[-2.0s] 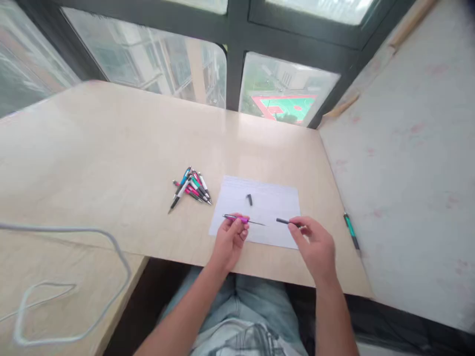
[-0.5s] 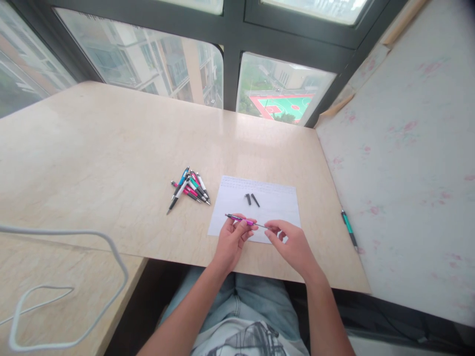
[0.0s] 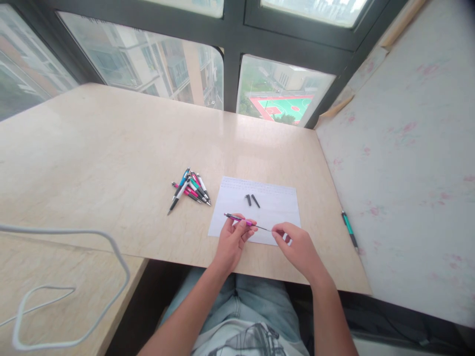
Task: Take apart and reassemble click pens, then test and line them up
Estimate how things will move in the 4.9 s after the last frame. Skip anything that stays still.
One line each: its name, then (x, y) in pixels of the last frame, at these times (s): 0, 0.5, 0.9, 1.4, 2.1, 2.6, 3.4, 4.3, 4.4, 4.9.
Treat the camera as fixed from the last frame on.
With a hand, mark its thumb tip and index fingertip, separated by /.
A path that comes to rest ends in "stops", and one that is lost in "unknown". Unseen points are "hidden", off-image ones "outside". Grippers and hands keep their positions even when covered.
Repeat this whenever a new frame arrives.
thin ink refill: (262, 228) (262, 228) (260, 228) (260, 227) (283, 219) (265, 205) stops
left hand: (246, 221)/(243, 219) (246, 221)/(243, 219) (246, 221)/(243, 219) (246, 221)/(243, 220) (246, 221)/(243, 219) (247, 222)/(245, 220) (254, 228)/(251, 226) stops
right hand: (276, 234)/(272, 236) (273, 218)/(271, 218) (266, 209)/(265, 212) (264, 204)/(263, 205) (293, 228)/(290, 232) (268, 223)/(264, 224) (261, 229)/(256, 233) (272, 207)/(268, 208) (273, 208)/(269, 209) (270, 213)/(267, 210)

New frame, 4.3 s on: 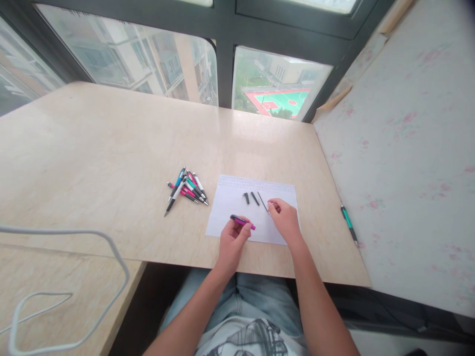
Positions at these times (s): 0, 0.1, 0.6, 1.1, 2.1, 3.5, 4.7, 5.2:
purple pen barrel: (243, 222) (243, 221) (244, 222) (248, 222) (277, 206) (277, 206) (242, 221) (233, 218)
left hand: (249, 225)/(249, 223) (250, 224)/(249, 222) (251, 225)/(249, 223) (255, 228)/(254, 226) (250, 225)/(254, 226) (256, 234)/(259, 235) (247, 226)/(247, 225) (235, 221)/(238, 220)
right hand: (270, 204)/(266, 205) (272, 205)/(267, 206) (268, 211)/(266, 208) (255, 234)/(251, 233) (285, 218)/(283, 226) (277, 224)/(274, 229) (263, 218)/(261, 220) (268, 203)/(263, 204)

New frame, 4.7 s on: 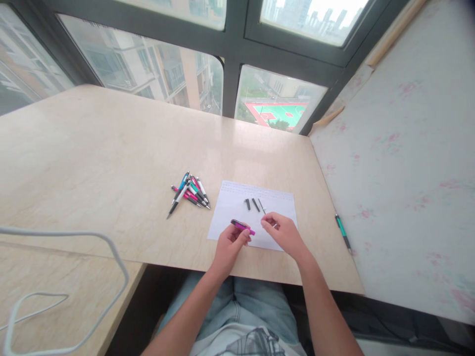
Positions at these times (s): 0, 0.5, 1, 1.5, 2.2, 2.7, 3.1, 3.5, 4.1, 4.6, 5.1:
purple pen barrel: (243, 226) (234, 223) stops
left hand: (249, 231)/(248, 230) (238, 225)/(239, 225) stops
right hand: (264, 224)/(261, 226) (267, 210)/(263, 211) (260, 223)/(262, 223) (251, 227)/(250, 226) (251, 229)/(253, 226) (248, 231)/(245, 230) (255, 227)/(249, 225) (253, 230)/(248, 228) (250, 229)/(248, 226) (247, 228)/(244, 228) (246, 229)/(244, 231)

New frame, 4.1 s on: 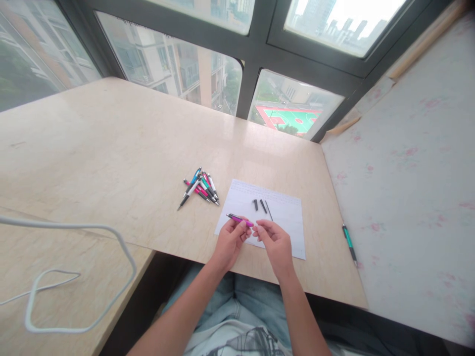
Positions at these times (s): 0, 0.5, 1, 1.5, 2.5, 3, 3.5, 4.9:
thin ink refill: (269, 211) (269, 211) (269, 211) (269, 211) (270, 209) (273, 219) (271, 233) (260, 227)
right hand: (259, 227)/(256, 224) (255, 226)/(252, 226) (255, 227)/(251, 229) (254, 227)/(251, 229) (278, 218)/(276, 222) (280, 229)/(278, 226) (285, 240)/(281, 242) (271, 215)/(266, 211)

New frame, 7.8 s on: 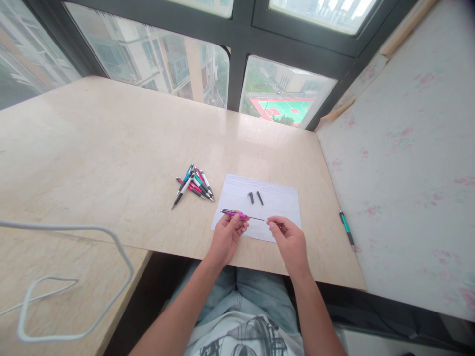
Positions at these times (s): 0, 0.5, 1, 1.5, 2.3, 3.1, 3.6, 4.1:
black pen front tube: (260, 198) (260, 198) (260, 198) (272, 203) (274, 221) (258, 221) (259, 223) (262, 225)
left hand: (240, 215)/(241, 215) (239, 216)/(240, 215) (239, 215)/(240, 216) (240, 216)/(242, 216) (240, 216)/(241, 215) (245, 220)/(246, 218) (246, 219)/(246, 218) (249, 223)/(249, 221)
right hand: (270, 223)/(267, 222) (261, 218)/(258, 217) (267, 210)/(266, 207) (275, 207)/(274, 209) (282, 224)/(280, 223) (266, 223)/(263, 222) (265, 224)/(261, 225) (268, 220)/(263, 222)

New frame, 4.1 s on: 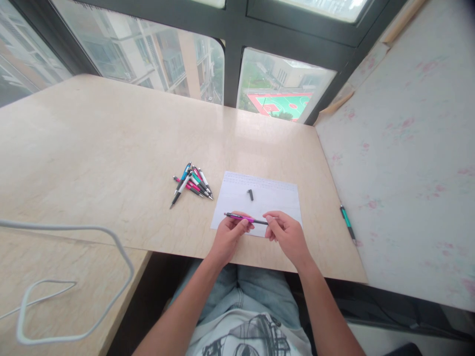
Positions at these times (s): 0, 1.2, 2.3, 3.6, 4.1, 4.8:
right hand: (268, 217)/(263, 219) (265, 219)/(265, 233) (265, 217)/(267, 233) (264, 217)/(264, 239) (262, 221)/(263, 232) (253, 200)/(254, 198)

